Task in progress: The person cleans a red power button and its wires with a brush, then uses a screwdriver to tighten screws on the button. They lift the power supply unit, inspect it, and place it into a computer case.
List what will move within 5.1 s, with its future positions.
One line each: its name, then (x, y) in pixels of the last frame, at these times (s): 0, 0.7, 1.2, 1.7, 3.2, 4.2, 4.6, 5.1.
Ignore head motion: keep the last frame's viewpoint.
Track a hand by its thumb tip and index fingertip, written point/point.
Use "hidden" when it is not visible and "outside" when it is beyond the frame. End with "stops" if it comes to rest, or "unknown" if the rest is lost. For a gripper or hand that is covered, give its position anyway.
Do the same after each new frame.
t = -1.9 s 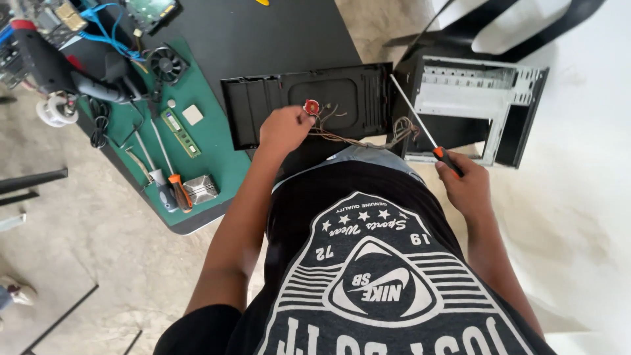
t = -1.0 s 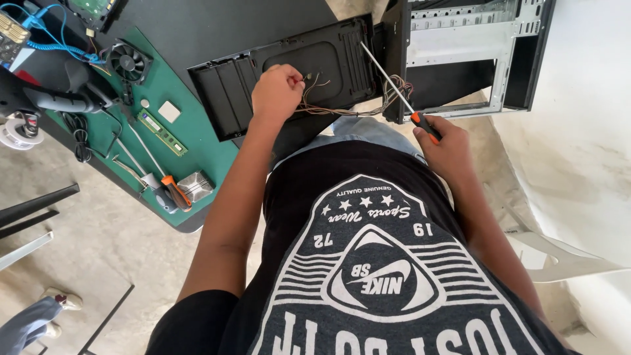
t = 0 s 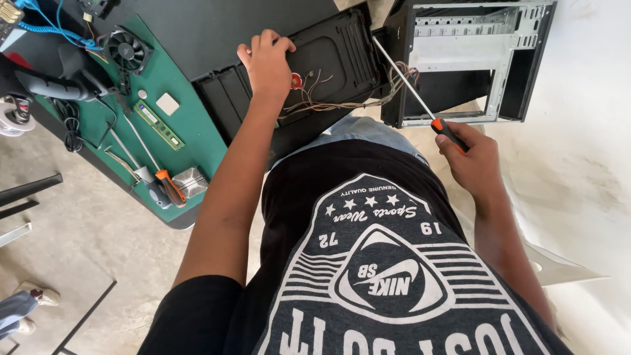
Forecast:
long screwdriver with orange and black handle: (420, 102) (374, 114) (422, 109) (407, 111) (413, 122) (392, 128) (368, 130) (361, 126)
left hand: (273, 68)/(292, 51) (309, 66)/(313, 60) (278, 77)/(283, 71) (289, 67)/(293, 54) (314, 72)/(329, 75) (300, 92)/(300, 86) (290, 95)/(290, 86) (288, 95)/(286, 84)
right hand: (442, 138)/(438, 128) (406, 150)/(405, 133) (446, 143)/(445, 132) (438, 147)/(435, 132) (445, 149)/(444, 132) (429, 153)/(425, 135) (407, 154)/(399, 131) (400, 151)/(393, 131)

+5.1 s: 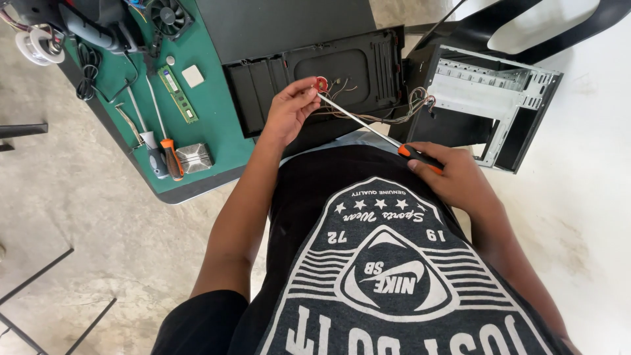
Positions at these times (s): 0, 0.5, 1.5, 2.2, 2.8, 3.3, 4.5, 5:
long screwdriver with orange and black handle: (381, 135) (387, 128) (385, 122) (381, 121) (380, 118) (378, 119) stops
left hand: (314, 92)/(313, 82) (325, 78)/(330, 77) (328, 111)/(323, 111) (334, 100)/(321, 100) (336, 101)/(322, 101) stops
right hand: (413, 166)/(409, 146) (414, 160)/(414, 141) (416, 147)/(414, 128) (412, 144)/(410, 125) (413, 143)/(410, 124) (411, 143)/(409, 125) (404, 148)/(404, 129) (403, 149)/(403, 130)

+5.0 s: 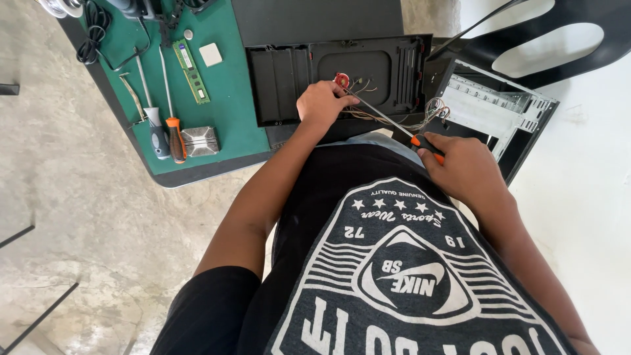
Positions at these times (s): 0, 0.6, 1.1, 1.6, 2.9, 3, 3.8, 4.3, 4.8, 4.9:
long screwdriver with orange and black handle: (396, 125) (396, 124) (395, 124) (396, 113) (373, 92) (377, 90) (381, 90) (384, 90) hidden hidden
left hand: (355, 100)/(345, 99) (356, 101)/(346, 101) (355, 101)/(347, 100) (354, 99)/(347, 98) (365, 88)/(364, 85) (361, 87)/(365, 85) (375, 89)/(372, 86) (376, 92)/(376, 85) (363, 82)/(363, 86) (361, 80)/(366, 82)
right hand: (424, 156)/(424, 138) (424, 155)/(423, 138) (421, 154)/(421, 136) (418, 135)/(424, 119) (404, 108)/(383, 88) (420, 104)/(388, 92) (391, 74)/(419, 91) (391, 78)/(412, 79) (381, 76)/(399, 75) (374, 92)/(396, 69)

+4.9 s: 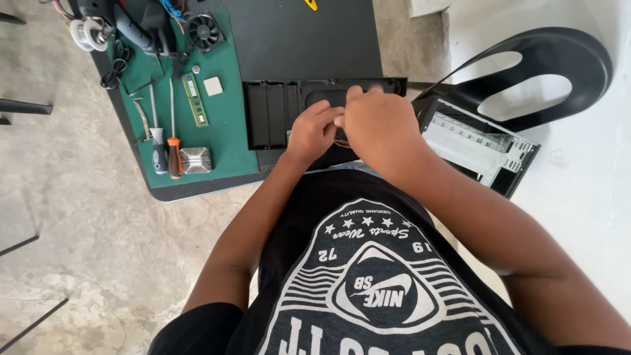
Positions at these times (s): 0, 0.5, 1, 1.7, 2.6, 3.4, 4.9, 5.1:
long screwdriver with orange and black handle: hidden hidden (356, 114) hidden hidden hidden (348, 146) (347, 144)
left hand: (338, 113)/(343, 114) (330, 110)/(339, 103) (299, 121)/(308, 106) (323, 136)/(329, 122) (321, 137)/(325, 131) (301, 134)/(307, 137) (277, 99)/(283, 95) (284, 96)/(293, 92)
right hand: (344, 122)/(363, 104) (361, 128)/(360, 104) (372, 131)/(372, 110) (369, 132)/(365, 122) (364, 116)/(363, 128) (372, 120)/(361, 127) (376, 169)/(385, 169) (372, 167)/(381, 164)

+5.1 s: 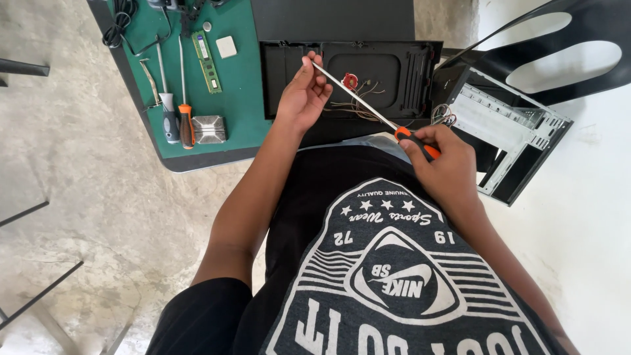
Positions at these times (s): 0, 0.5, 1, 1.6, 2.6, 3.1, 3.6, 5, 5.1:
long screwdriver with orange and black handle: (379, 115) (399, 98) (406, 114) (404, 111) (400, 108) (398, 107) (388, 86) hidden hidden
left hand: (306, 60)/(315, 55) (345, 81)/(344, 80) (361, 85)/(360, 87) (364, 86)/(362, 88) (362, 83)/(362, 85) (361, 83)/(361, 85) (355, 82)/(360, 83) (362, 69)/(363, 67) (366, 71)/(365, 57)
right hand: (406, 142)/(415, 138) (423, 120)/(436, 112) (423, 134)/(437, 123) (422, 134)/(435, 125) (418, 129)/(431, 120) (413, 127)/(428, 119) (411, 102)/(409, 88) (366, 73)/(368, 62) (363, 61)/(381, 55)

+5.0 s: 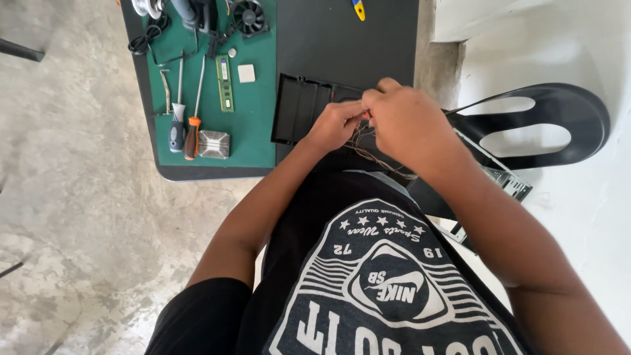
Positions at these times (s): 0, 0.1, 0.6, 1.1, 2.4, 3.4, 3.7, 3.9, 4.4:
long screwdriver with orange and black handle: hidden hidden hidden hidden hidden hidden (422, 146) (423, 155) (494, 159)
black computer case front panel with red button and wires: (352, 122) (353, 121) (351, 123) (357, 124) (353, 121) (349, 123) (352, 119) (354, 115) (392, 72)
left hand: (369, 115)/(370, 113) (372, 117)/(373, 105) (363, 116)/(370, 115) (372, 106)/(370, 103) (364, 124)/(364, 116) (314, 137)/(309, 149) (309, 131)/(305, 139) (314, 124)/(306, 122) (331, 76)/(312, 45)
right hand: (376, 120)/(379, 111) (374, 110)/(391, 108) (381, 118)/(382, 117) (394, 116)/(388, 102) (406, 98)/(409, 119) (408, 109)/(410, 120) (441, 157)/(455, 174) (444, 177)/(445, 186) (475, 176)/(476, 183)

